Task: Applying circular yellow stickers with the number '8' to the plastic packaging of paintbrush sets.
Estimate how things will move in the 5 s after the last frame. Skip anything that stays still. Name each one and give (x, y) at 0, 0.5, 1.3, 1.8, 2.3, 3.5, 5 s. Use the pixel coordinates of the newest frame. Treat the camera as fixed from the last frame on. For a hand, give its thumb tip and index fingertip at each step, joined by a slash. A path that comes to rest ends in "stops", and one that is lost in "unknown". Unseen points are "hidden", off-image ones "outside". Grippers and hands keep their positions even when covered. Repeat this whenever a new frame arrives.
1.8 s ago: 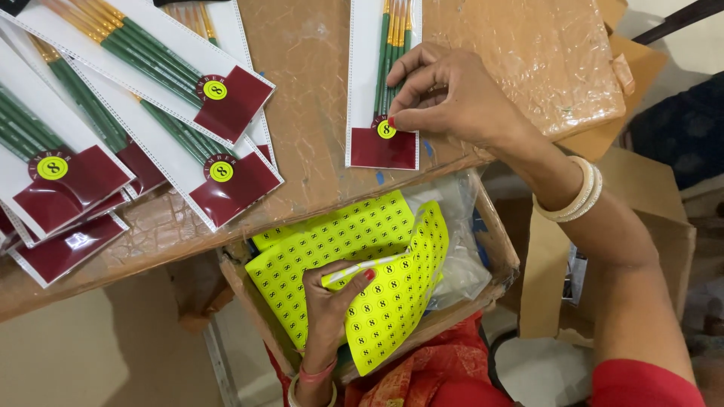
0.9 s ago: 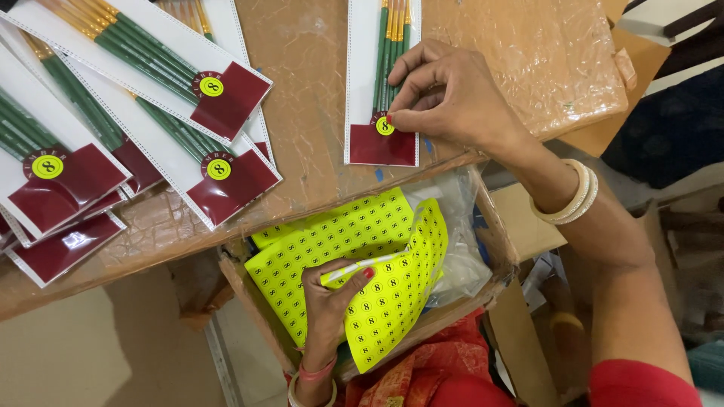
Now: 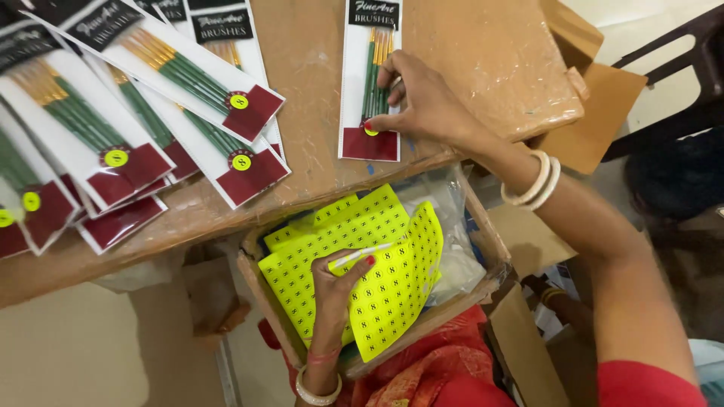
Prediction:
yellow sticker sheet: (393, 288) (386, 299) (377, 267) (378, 272) (380, 278) (385, 281) (348, 297)
green paintbrush pack: (371, 74) (376, 84) (102, 93) stops
bunch of unstickered paintbrush packs: hidden hidden outside outside outside (419, 54) (419, 54)
green paintbrush pack: hidden hidden hidden hidden outside (254, 43) (258, 79)
round yellow number 8 sticker: (371, 128) (378, 125) (155, 167) stops
left hand: (372, 265)/(371, 259) (369, 272)/(368, 263) (347, 271)/(343, 261) unknown
right hand: (372, 127)/(390, 83) (361, 120)/(395, 19) outside outside outside (412, 210)/(345, 195) (237, 86)/(232, 76)

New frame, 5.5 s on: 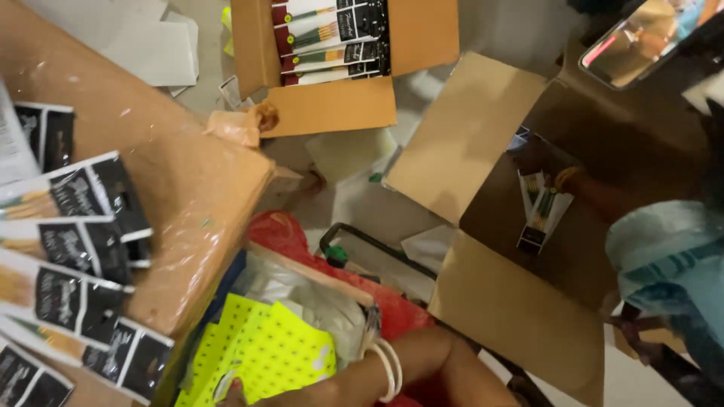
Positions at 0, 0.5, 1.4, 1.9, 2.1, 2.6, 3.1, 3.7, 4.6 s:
yellow sticker sheet: (297, 357) (272, 372) outside (325, 396) (334, 375) (325, 368) outside outside outside
bunch of unstickered paintbrush packs: (57, 243) (57, 243) (57, 243) (57, 243) (57, 243) (57, 243) (57, 243) (57, 243) (81, 311)
round yellow number 8 sticker: hidden hidden hidden outside outside outside (237, 349) (312, 323) (321, 282)

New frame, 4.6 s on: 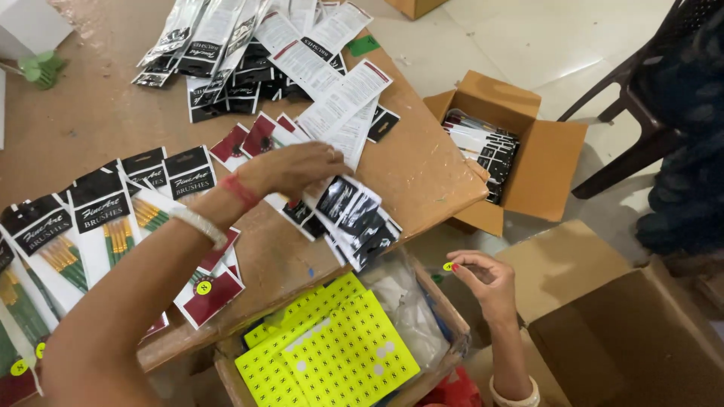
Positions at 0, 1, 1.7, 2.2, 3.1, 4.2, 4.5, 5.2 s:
green paintbrush pack: hidden hidden hidden hidden (348, 200) (348, 200) (364, 202) (366, 211)
bunch of unstickered paintbrush packs: (317, 192) (314, 167) outside outside (294, 169) (300, 229) stops
pair of white-backed paintbrush packs: (343, 111) (343, 111) (294, 129) (267, 73) hidden hidden hidden hidden
round yellow number 8 sticker: (448, 267) (443, 212) (316, 118) (300, 49) (378, 90) (401, 245) (401, 248) (400, 254)
left hand: (305, 196)/(356, 162) (310, 185)/(324, 154) (54, 182)/outside outside (296, 166)/(274, 139) (389, 291)/(382, 280) (400, 274)/(404, 269) (401, 273)/(405, 267)
right hand: (458, 269)/(456, 262) (455, 211)/(449, 208) (317, 117)/(315, 119) (298, 44)/(297, 45) (376, 81)/(368, 81) (403, 240)/(398, 235) (402, 244)/(399, 238) (403, 251)/(399, 244)

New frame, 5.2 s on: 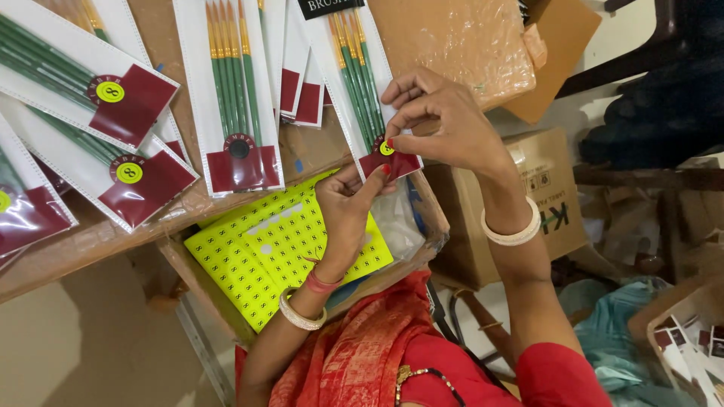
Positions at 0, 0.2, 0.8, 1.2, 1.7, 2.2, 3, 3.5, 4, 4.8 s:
green paintbrush pack: (360, 74) (359, 73) (368, 71) (367, 85) (359, 80) (356, 81) (390, 67) (390, 67) (390, 67) (461, 166)
round yellow number 8 sticker: (387, 147) (388, 148) (391, 145) (392, 151) (386, 149) (380, 163) (406, 142) (406, 142) (406, 142) (289, 147)
left hand: (382, 170)/(386, 164) (383, 172)/(387, 164) (386, 167)/(390, 159) (386, 162)/(391, 157) (384, 160)/(387, 164) (374, 183)/(377, 172) (255, 272)/(260, 255) (205, 282)/(208, 268) (22, 286)/outside (253, 254)/(251, 240)
right hand: (397, 147)/(394, 136) (396, 143)/(395, 133) (399, 141)/(398, 133) (402, 146)/(400, 137) (394, 152)/(392, 139) (431, 157)/(452, 136) (368, 266)/(365, 252) (285, 261)/(272, 245) (226, 89)/(243, 17) (510, 271)/(500, 249)

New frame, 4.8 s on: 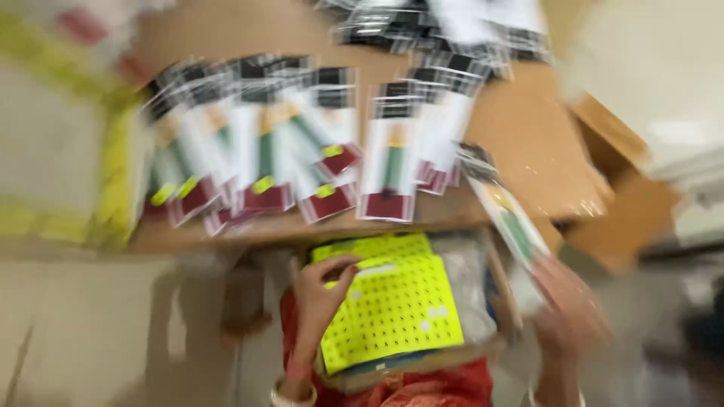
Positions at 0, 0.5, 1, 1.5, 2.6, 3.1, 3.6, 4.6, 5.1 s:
green paintbrush pack: (260, 141) (260, 141) (260, 141) (248, 166) hidden hidden hidden hidden hidden
green paintbrush pack: (511, 226) (308, 108) (213, 123) (228, 102) hidden hidden hidden hidden hidden
stack of stickered paintbrush packs: (249, 141) (249, 141) (240, 154) (248, 140) (230, 143) (251, 137) (259, 126) (262, 111) (183, 38)
round yellow number 8 sticker: (264, 184) (264, 184) (264, 184) (242, 193) hidden hidden hidden hidden hidden
round yellow number 8 sticker: (394, 201) (335, 187) (223, 169) (234, 149) hidden hidden hidden hidden hidden
left hand: (355, 266)/(355, 258) (297, 241)/(296, 230) (158, 167)/(130, 188) (212, 118)/(182, 123) (193, 135)/(143, 152) (214, 123)/(195, 132) (232, 122)/(220, 124) (257, 132)/(252, 117) (193, 60)/(148, 9)
right hand: (549, 292)/(539, 272) (306, 163)/(295, 151) (310, 144)/(342, 132) (272, 140)/(283, 131) (284, 141)/(308, 137) (301, 137)/(333, 132) (282, 136)/(304, 110) (279, 118)/(287, 98) (212, 53)/outside

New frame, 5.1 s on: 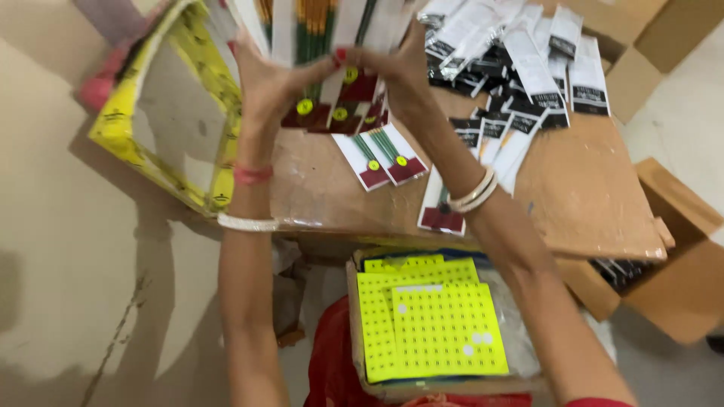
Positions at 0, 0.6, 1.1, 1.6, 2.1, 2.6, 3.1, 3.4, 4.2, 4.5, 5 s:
stack of stickered paintbrush packs: (328, 45) (308, 88) (340, 87) (344, 112) (329, 126) (332, 79) (350, 86) (358, 68) (349, 87) (402, 110) (719, 310)
left hand: (335, 59)/(311, 23) (324, 141)/(311, 116) (354, 114)/(343, 113) (349, 131)/(338, 126) (319, 131)/(320, 125) (340, 112)/(325, 93) (334, 123)/(352, 115) (364, 143)/(358, 113) (351, 156)/(354, 149) (378, 216)/(399, 187) (672, 305)/outside
right hand: (346, 57)/(372, 9) (327, 133)/(322, 116) (347, 97)/(348, 95) (348, 116)/(371, 108) (330, 132)/(336, 132) (346, 123)/(350, 81) (363, 137)/(366, 89) (370, 128)/(382, 75) (355, 145)/(360, 135) (388, 212)/(410, 175) (595, 296)/(615, 288)

